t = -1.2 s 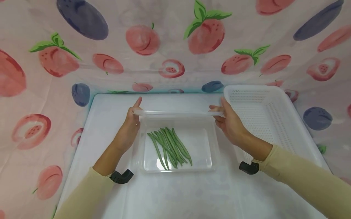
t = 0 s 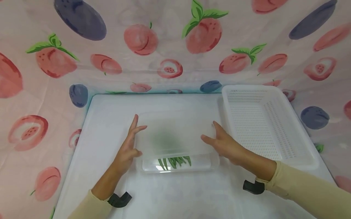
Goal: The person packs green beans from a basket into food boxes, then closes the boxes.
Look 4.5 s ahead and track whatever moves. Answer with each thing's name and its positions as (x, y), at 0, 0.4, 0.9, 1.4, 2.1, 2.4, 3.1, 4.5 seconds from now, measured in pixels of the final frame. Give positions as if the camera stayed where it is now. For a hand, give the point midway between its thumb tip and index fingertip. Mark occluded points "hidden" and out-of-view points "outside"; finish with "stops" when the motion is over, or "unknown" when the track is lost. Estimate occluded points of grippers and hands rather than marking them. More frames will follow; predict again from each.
clear plastic food box with green beans: (177, 147) (177, 147) (179, 138) stops
left hand: (145, 140) (146, 140) (151, 132) (154, 138) (155, 137) (154, 138) (162, 141) (163, 124)

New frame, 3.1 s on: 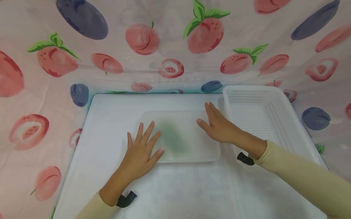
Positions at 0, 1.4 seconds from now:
left hand: (163, 141) (164, 124)
right hand: (202, 112) (187, 128)

